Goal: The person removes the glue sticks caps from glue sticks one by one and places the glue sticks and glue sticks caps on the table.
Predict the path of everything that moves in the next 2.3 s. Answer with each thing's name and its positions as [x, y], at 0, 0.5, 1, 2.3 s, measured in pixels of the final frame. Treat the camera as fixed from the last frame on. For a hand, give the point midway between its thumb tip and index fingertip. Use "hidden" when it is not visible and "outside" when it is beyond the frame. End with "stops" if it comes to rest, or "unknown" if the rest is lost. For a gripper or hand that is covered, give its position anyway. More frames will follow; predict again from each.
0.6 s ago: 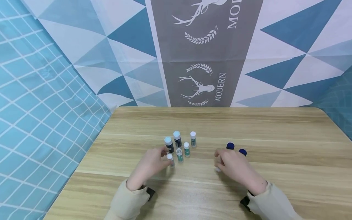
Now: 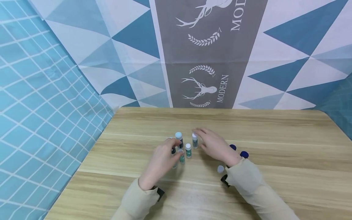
small teal glue stick: [195, 142] [199, 146] [203, 148] [199, 157]
white glue stick cap: [195, 135] [202, 139] [210, 141] [217, 156]
left hand: [179, 149] [184, 148] [200, 148] [195, 159]
right hand: [193, 138] [197, 142] [205, 145] [212, 159]

